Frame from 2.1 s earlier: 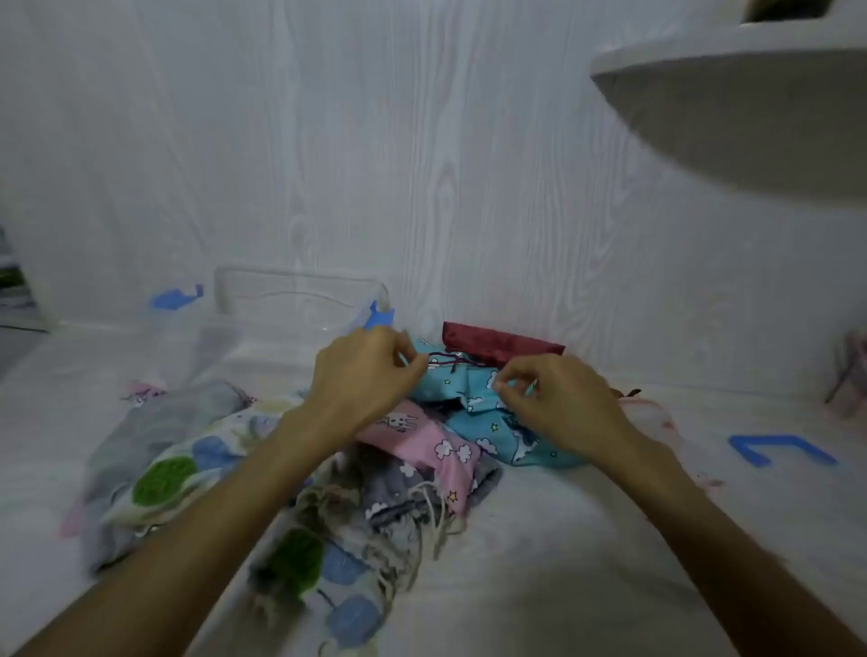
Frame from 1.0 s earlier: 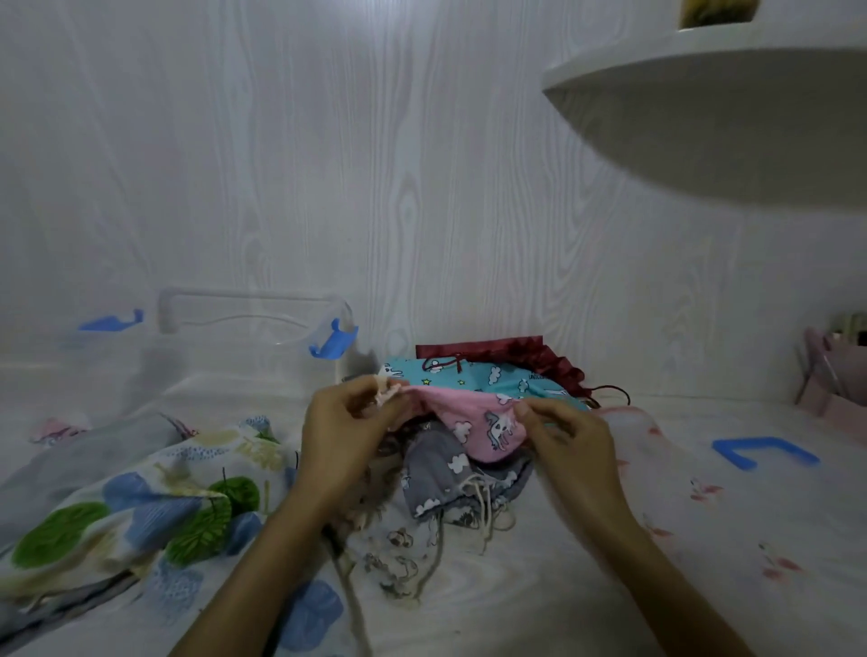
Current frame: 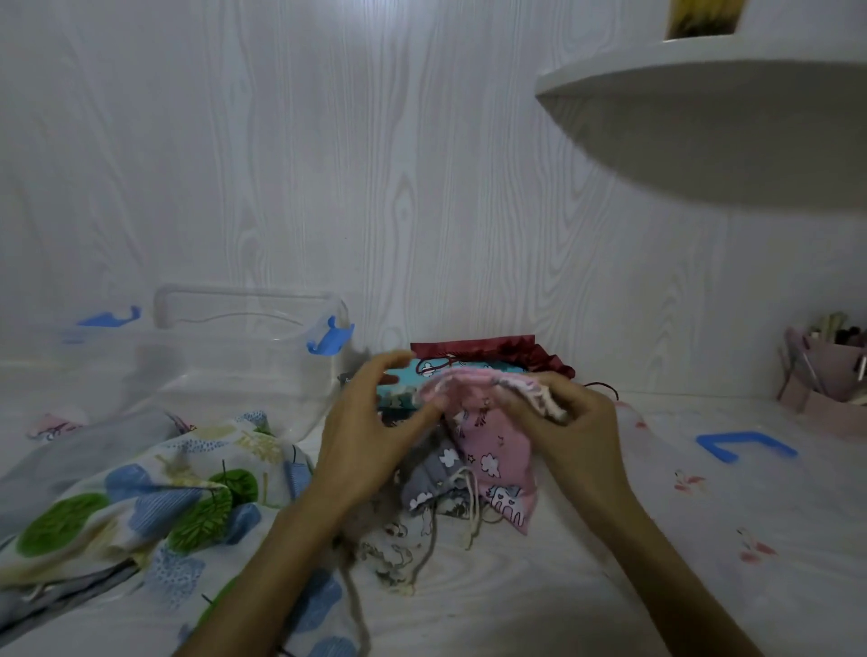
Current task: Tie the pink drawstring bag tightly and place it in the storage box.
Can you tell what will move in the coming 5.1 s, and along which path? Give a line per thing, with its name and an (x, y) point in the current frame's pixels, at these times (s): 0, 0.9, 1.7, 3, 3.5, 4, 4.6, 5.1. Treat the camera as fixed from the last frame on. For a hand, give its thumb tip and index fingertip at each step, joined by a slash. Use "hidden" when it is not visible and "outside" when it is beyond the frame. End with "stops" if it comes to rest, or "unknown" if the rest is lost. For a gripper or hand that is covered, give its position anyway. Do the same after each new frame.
pink drawstring bag: (490, 444) (487, 444) (497, 380) (452, 424) (464, 408) (480, 433) (472, 429) (471, 418)
left hand: (445, 397)/(427, 363) (335, 359)/(357, 368) (456, 294)/(455, 316) (376, 337)/(394, 327) (427, 298)/(440, 300) (516, 381)/(506, 417) (466, 350)/(485, 367) (462, 345)/(469, 341)
right hand: (495, 393)/(494, 381) (586, 374)/(575, 415) (484, 308)/(489, 313) (448, 381)/(456, 393) (493, 373)/(488, 395) (496, 285)/(491, 327) (492, 350)/(487, 355) (479, 342)/(468, 360)

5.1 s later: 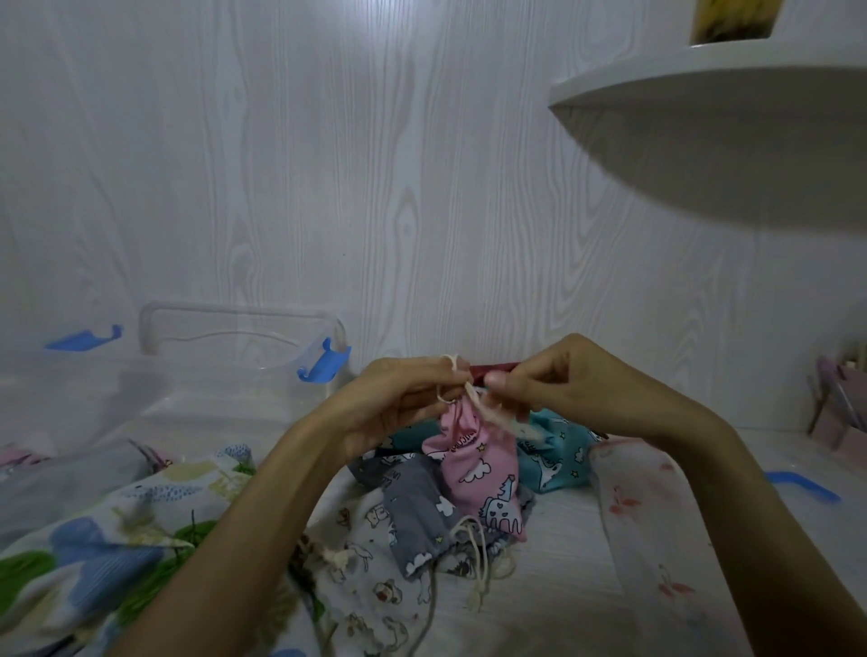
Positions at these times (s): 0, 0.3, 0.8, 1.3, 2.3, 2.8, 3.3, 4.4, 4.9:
pink drawstring bag: (480, 467) (483, 465) (479, 464) (484, 463) (484, 460) (483, 463) (480, 458) (461, 436) (481, 453)
left hand: (469, 379)/(477, 374) (476, 390)/(487, 376) (463, 373)/(461, 354) (476, 384)/(477, 369) (482, 375)/(485, 361) (490, 378)/(498, 363) (465, 349)/(474, 359) (416, 330)/(439, 330) (441, 347)/(453, 345)
right hand: (489, 380)/(476, 399) (468, 403)/(450, 383) (474, 386)/(463, 396) (486, 385)/(475, 370) (483, 388)/(462, 398) (498, 375)/(469, 385) (528, 344)/(542, 299) (531, 322)/(532, 364) (530, 340)/(537, 359)

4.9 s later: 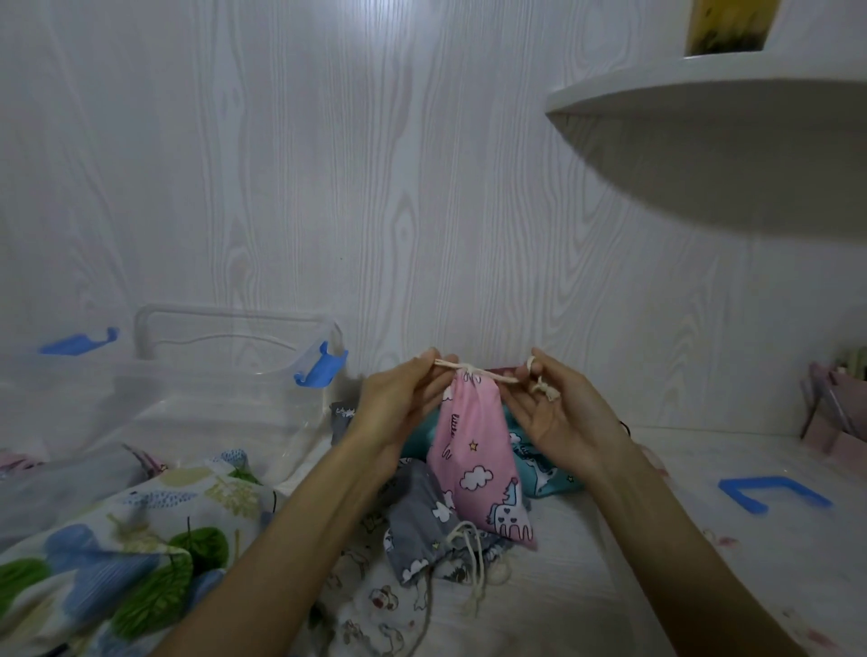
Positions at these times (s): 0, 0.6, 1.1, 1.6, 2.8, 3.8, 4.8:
pink drawstring bag: (477, 458) (461, 478) (467, 495) (477, 488) (478, 471) (478, 474) (477, 464)
left hand: (437, 353)/(449, 350) (449, 367)/(468, 378) (490, 409)/(492, 445) (480, 386)/(494, 414) (469, 394)/(468, 382) (467, 372)/(465, 361) (417, 365)/(412, 380)
right hand: (526, 345)/(533, 365) (472, 379)/(491, 409) (502, 334)/(520, 374) (473, 444)/(463, 391) (466, 394)/(453, 387) (475, 371)/(469, 378) (483, 440)/(480, 442)

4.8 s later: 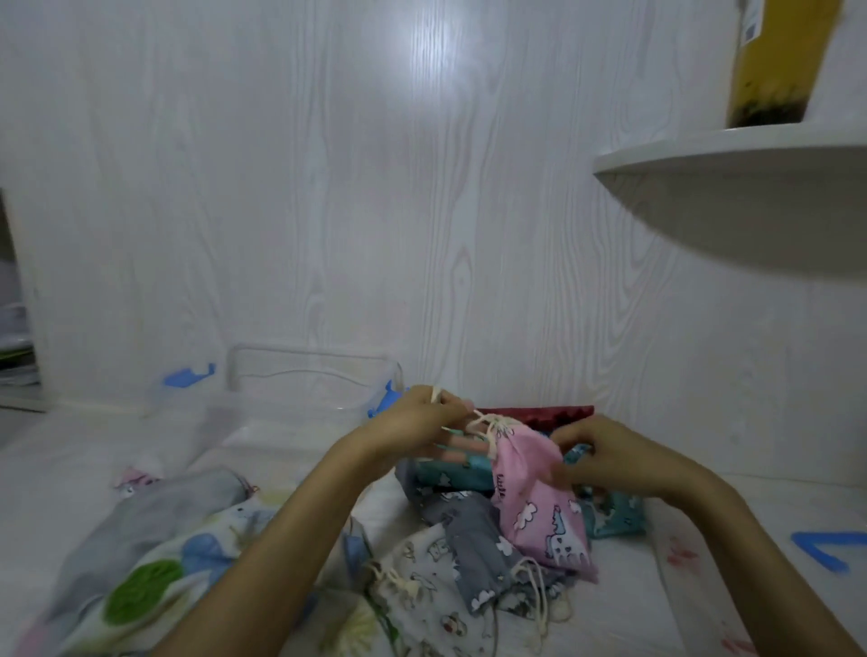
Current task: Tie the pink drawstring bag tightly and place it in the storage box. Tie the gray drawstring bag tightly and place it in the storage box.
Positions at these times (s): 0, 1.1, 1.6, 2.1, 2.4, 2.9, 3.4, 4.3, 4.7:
pink drawstring bag: (535, 499) (334, 450) stops
gray drawstring bag: (477, 546) (477, 546) (477, 546) (477, 546) (477, 546) (477, 546) (479, 425) (505, 471) (476, 441)
teal unicorn-print bag: (606, 508) (606, 508) (606, 508) (573, 465) (550, 450) (613, 447) stops
off-white cartoon-print bag: (431, 596) (431, 596) (431, 596) (431, 596) (431, 596) (431, 596) (495, 509) (511, 539) (511, 539)
left hand: (479, 403)/(475, 417) (340, 420)/(330, 430) (400, 411)/(403, 371) (504, 442)/(502, 438) (458, 424)/(463, 399) (512, 507)/(505, 496) (486, 410)/(498, 407) (527, 400)/(532, 409) (459, 357)/(465, 359)
right hand: (540, 475)/(536, 477) (362, 416)/(351, 395) (496, 411)/(485, 407) (593, 505)/(582, 446) (562, 435)/(551, 439) (571, 497)/(554, 492) (526, 418)/(520, 425) (530, 368)/(527, 372) (494, 508)/(529, 492)

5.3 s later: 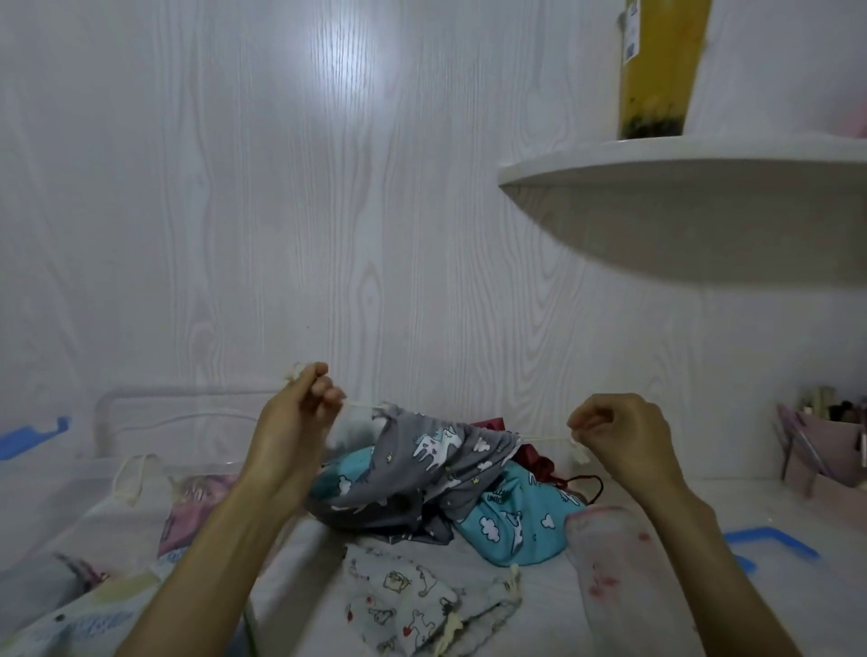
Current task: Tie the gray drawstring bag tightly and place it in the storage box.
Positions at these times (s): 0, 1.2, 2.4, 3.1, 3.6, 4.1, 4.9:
gray drawstring bag: (413, 474) (400, 477) (394, 510) (382, 481) (382, 583) (369, 562) (365, 543)
left hand: (314, 365)/(328, 369) (320, 389)/(321, 415) (430, 439)/(435, 457) (377, 373)/(397, 372) (470, 530)/(487, 552) (441, 462)/(446, 520) (411, 432)/(426, 470)
right hand: (580, 435)/(568, 429) (549, 432)/(566, 459) (418, 500)/(443, 477) (440, 439)/(461, 475) (484, 386)/(501, 426) (471, 474)/(454, 452) (480, 424)/(466, 431)

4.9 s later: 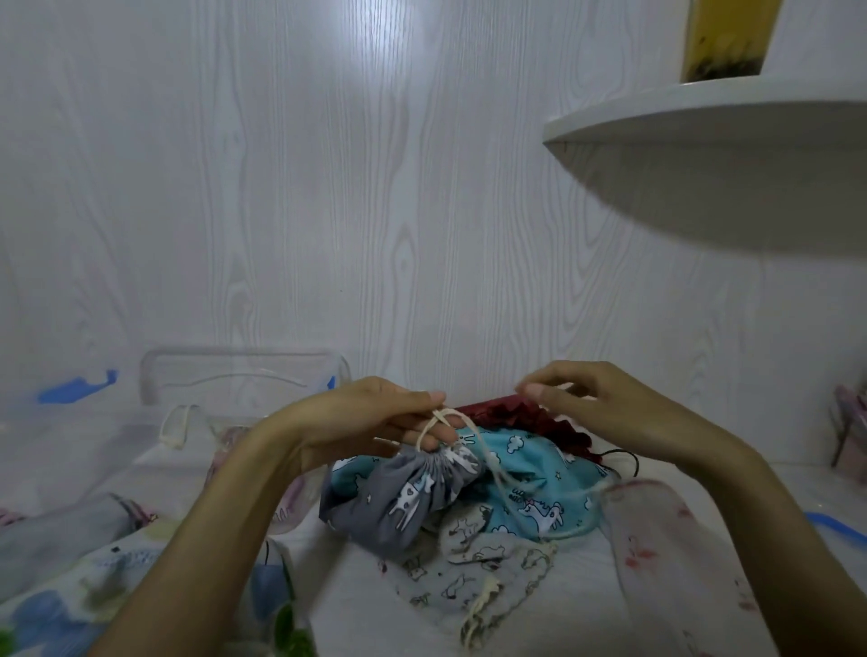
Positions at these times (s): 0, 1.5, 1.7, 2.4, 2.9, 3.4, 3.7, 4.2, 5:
gray drawstring bag: (400, 501) (409, 462) (410, 463) (398, 452) (399, 449) (404, 445) (401, 453) (392, 459) (393, 443)
left hand: (450, 394)/(464, 433) (455, 387)/(447, 378) (456, 384)/(452, 375) (434, 377)/(436, 355) (432, 367)/(434, 355) (419, 357)/(420, 348) (423, 366)/(428, 364) (415, 359)/(428, 372) (389, 320)/(399, 332)
right hand: (521, 389)/(505, 396) (466, 396)/(451, 417) (447, 398)/(428, 408) (446, 389)/(448, 398) (443, 384)/(420, 399) (529, 347)/(524, 344) (523, 398)/(514, 382) (438, 393)/(431, 404) (455, 419)/(462, 436)

